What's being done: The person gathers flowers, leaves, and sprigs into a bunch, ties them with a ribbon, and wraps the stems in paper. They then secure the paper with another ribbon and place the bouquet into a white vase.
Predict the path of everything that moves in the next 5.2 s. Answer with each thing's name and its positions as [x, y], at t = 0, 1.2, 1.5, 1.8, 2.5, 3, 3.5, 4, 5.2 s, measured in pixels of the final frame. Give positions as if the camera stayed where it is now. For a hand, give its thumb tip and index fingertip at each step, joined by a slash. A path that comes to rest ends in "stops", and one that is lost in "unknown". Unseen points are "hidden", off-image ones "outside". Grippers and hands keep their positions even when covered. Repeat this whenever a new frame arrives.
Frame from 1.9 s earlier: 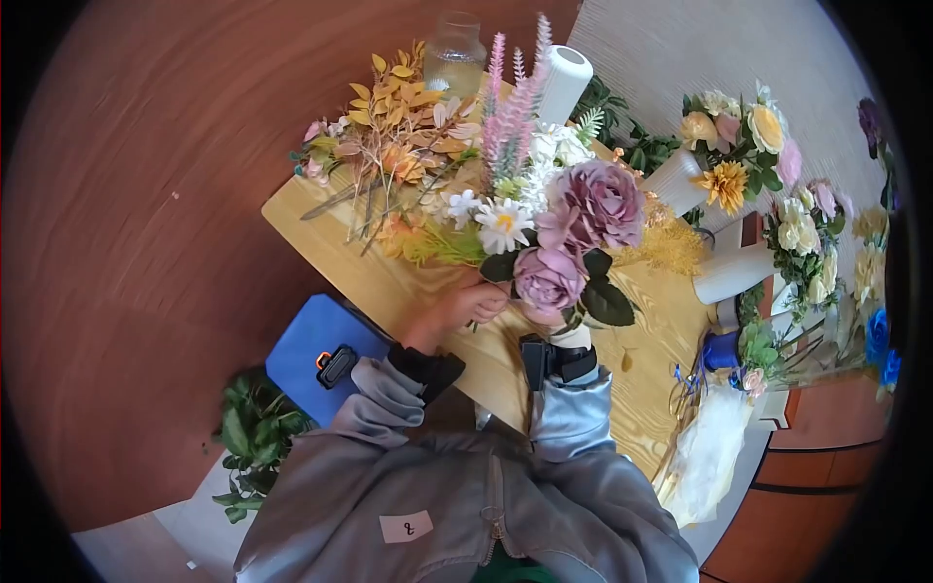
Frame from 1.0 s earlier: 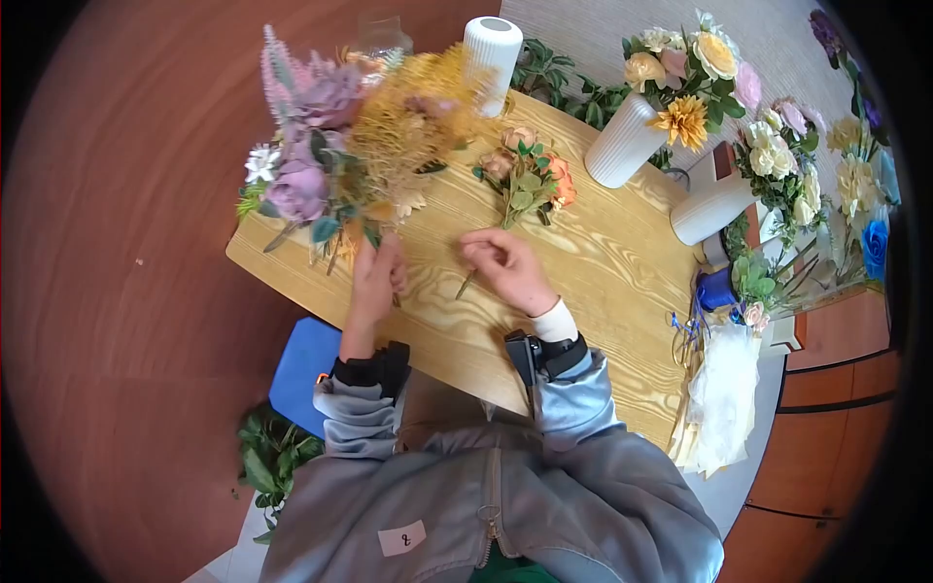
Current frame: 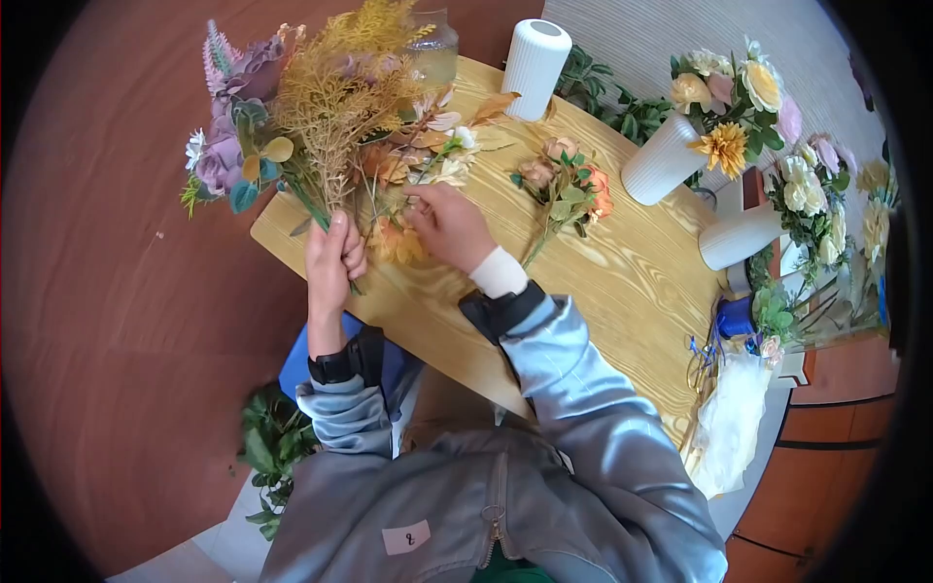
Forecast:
mixed bouquet with purple roses: [294, 124] [387, 130] [430, 151] [451, 163] [462, 164] [452, 138] [490, 152] [493, 153] [484, 186]
cream-white peony stem: [456, 143] [507, 169] [554, 192] [562, 191] [568, 200] [627, 277] [555, 206] [574, 217] [461, 321]
left hand: [337, 213]/[338, 232] [417, 232]/[421, 242] [429, 249]/[445, 268] [433, 254]/[448, 269] [449, 263]/[457, 279] [442, 248]/[444, 248] [446, 249]/[472, 244] [451, 252]/[474, 249] [447, 327]/[460, 312]
right hand: [415, 213]/[411, 193] [447, 242]/[447, 232] [460, 241]/[458, 225] [464, 248]/[470, 223] [475, 263]/[467, 248] [512, 273]/[514, 263] [477, 264]/[479, 250] [482, 268]/[488, 246] [471, 310]/[462, 283]

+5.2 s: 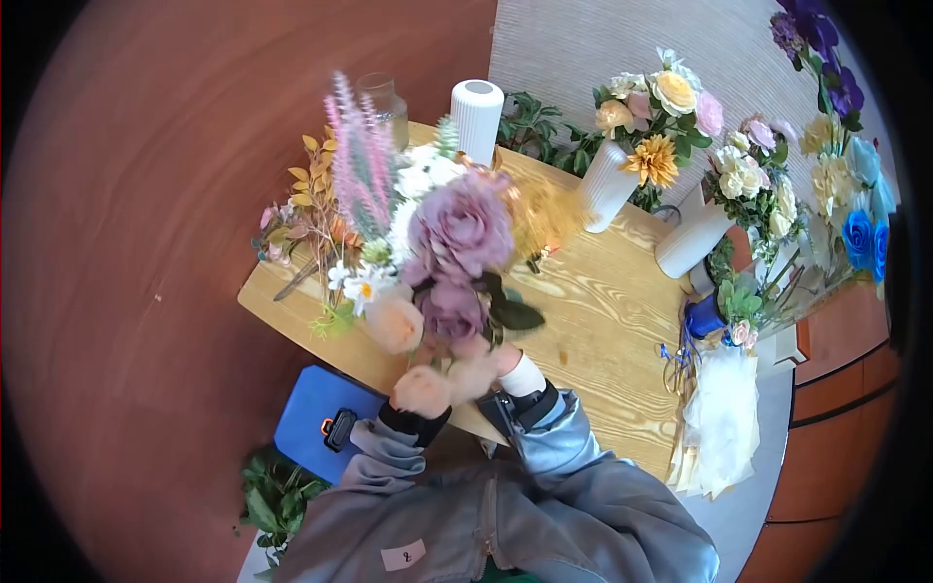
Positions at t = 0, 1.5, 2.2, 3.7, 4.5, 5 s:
mixed bouquet with purple roses: [437, 240] [473, 271] [461, 265] [452, 267] [430, 240] [415, 230]
cream-white peony stem: [423, 357] [359, 278] [345, 291] [340, 252] [333, 203] [348, 192]
left hand: [424, 373]/[435, 359] [463, 337]/[454, 306] [448, 341]/[438, 311] [424, 335]/[421, 312] [444, 323]/[423, 292] [425, 318]/[429, 306]
right hand: [432, 347]/[423, 326] [499, 298]/[486, 278] [475, 304]/[470, 283] [455, 297]/[455, 279] [420, 324]/[408, 302] [450, 319]/[445, 280]

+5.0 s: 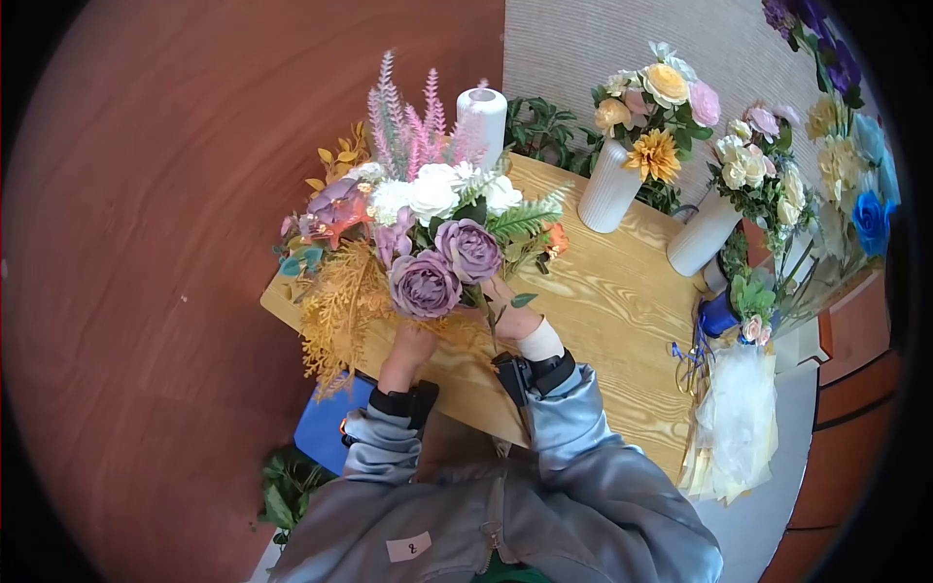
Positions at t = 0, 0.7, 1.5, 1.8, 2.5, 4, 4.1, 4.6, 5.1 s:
mixed bouquet with purple roses: [420, 233] [446, 253] [474, 273] [449, 300] [466, 307] [385, 235] [386, 237] [412, 240] [425, 241]
cream-white peony stem: [361, 200] [381, 185] [419, 188] [418, 192] [471, 186] [492, 235] [494, 236] [505, 289] [537, 266]
left hand: [434, 318]/[438, 306] [450, 322]/[452, 309] [413, 329]/[426, 320] [410, 320]/[424, 312] [401, 292]/[415, 284] [450, 311]/[453, 306] [438, 320]/[442, 318] [450, 322]/[449, 316] [446, 333]/[446, 323]

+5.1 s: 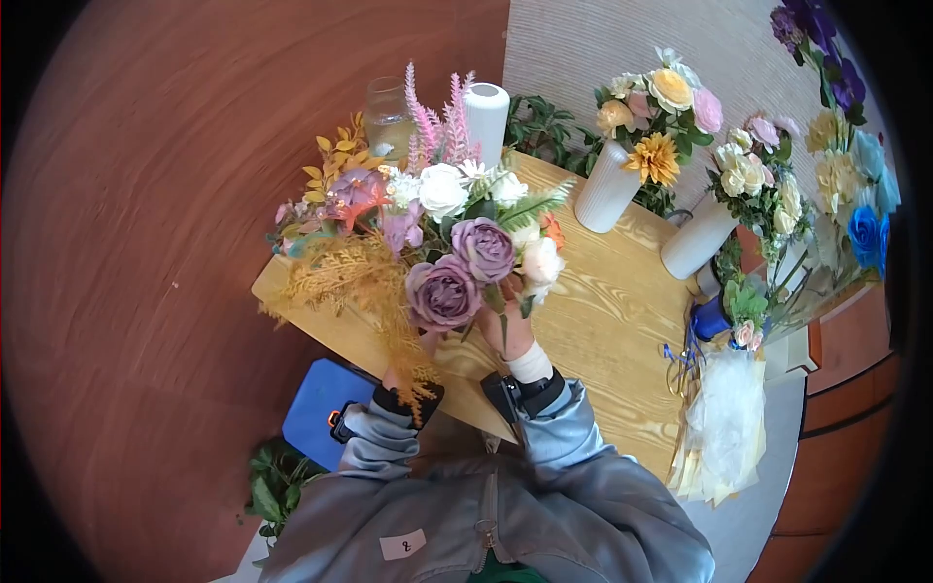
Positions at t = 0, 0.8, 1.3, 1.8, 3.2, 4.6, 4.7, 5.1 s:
mixed bouquet with purple roses: [423, 233] [478, 222] [479, 232] [497, 224] [517, 261] [513, 284] [514, 283] [513, 270]
cream-white peony stem: [536, 262] [582, 260] [583, 275] [598, 286] hidden hidden hidden hidden
left hand: [440, 328]/[440, 317] [458, 325]/[463, 317] [456, 319]/[464, 305] [438, 298]/[446, 300] [464, 292]/[467, 287] [487, 327]/[490, 294] [498, 333]/[498, 299] [496, 320]/[496, 291]
right hand: [462, 304]/[471, 275] [458, 312]/[450, 288] [469, 323]/[461, 288] [459, 299]/[450, 280] [523, 351]/[525, 329] [520, 368]/[526, 353] [519, 368]/[525, 353] [514, 343]/[522, 329]

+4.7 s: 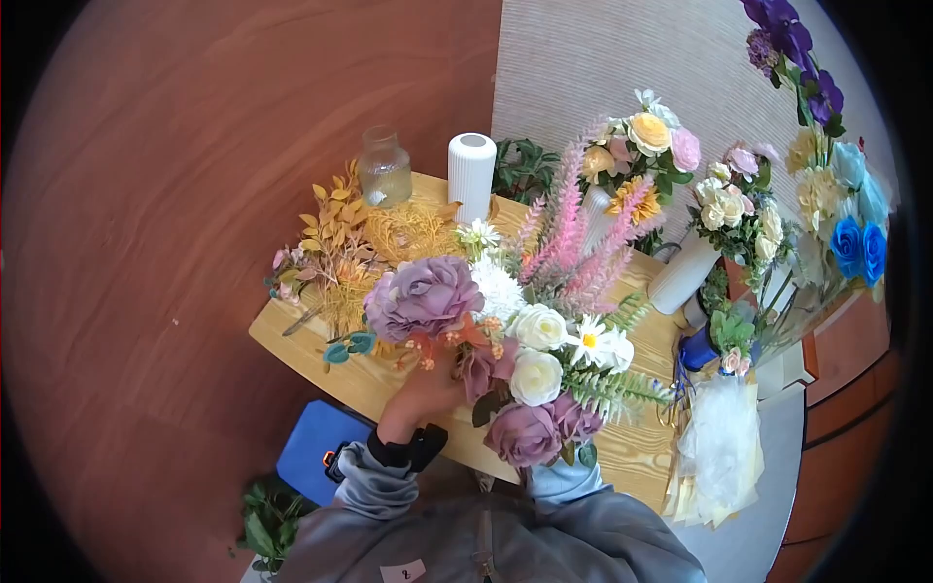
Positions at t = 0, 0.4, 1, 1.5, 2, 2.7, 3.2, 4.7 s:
mixed bouquet with purple roses: [503, 328] [501, 316] [495, 271] [486, 266] [497, 279] [354, 231] [283, 244] [284, 254]
bunch of autumn leaf sprigs: [340, 236] [340, 236] [340, 236] [340, 236] [340, 236] [340, 236] [340, 236] [368, 262]
golden-orange dahlia stem: [351, 274] [351, 274] [351, 274] [351, 274] hidden hidden hidden [381, 275]
left hand: [486, 377]/[486, 345] [484, 365]/[484, 337] [472, 355]/[475, 360] [467, 350]/[469, 341] [466, 369]/[465, 339] [381, 318]/[387, 324] [310, 300]/[314, 320] [316, 310]/[323, 329]
right hand: [510, 409]/[516, 395] [505, 385]/[512, 372] [470, 342]/[469, 341] [460, 336]/[469, 343] [470, 354]/[455, 335] [409, 323]/[403, 306] [361, 308]/[358, 295] [375, 312]/[387, 316]

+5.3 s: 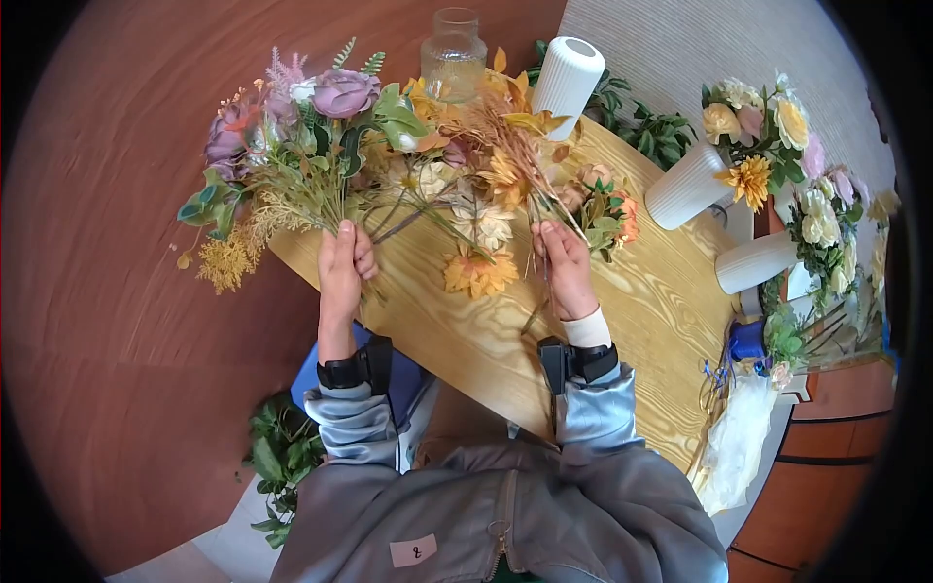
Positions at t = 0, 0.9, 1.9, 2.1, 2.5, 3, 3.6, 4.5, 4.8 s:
mixed bouquet with purple roses: [299, 143] [325, 138] [451, 152] [465, 157] [483, 161] [505, 163] [368, 150] [384, 145] [393, 142]
bunch of autumn leaf sprigs: [503, 131] [569, 145] [565, 153] stops
golden-orange dahlia stem: [506, 178] [583, 191] [569, 191] [556, 177] [553, 173] [577, 182] [333, 123] [347, 142] [354, 142]
golden-orange dahlia stem: [480, 271] [480, 271] [480, 271] [480, 271] [480, 271] [480, 271] [480, 271] [497, 277] [517, 258]
left hand: [345, 220]/[355, 241] [373, 216]/[384, 245] [493, 253]/[503, 241] [486, 263]/[498, 247] [511, 260]/[516, 236] [518, 261]/[517, 257] [375, 224]/[396, 260] [389, 234]/[408, 258] [398, 233]/[416, 254]
right hand: [546, 224]/[533, 231] [597, 258]/[579, 258] [533, 259]/[541, 237] [519, 241]/[531, 235] [512, 234]/[525, 236] [530, 233]/[537, 230] [519, 252]/[518, 243] [483, 212]/[485, 212] [551, 228]/[546, 228]

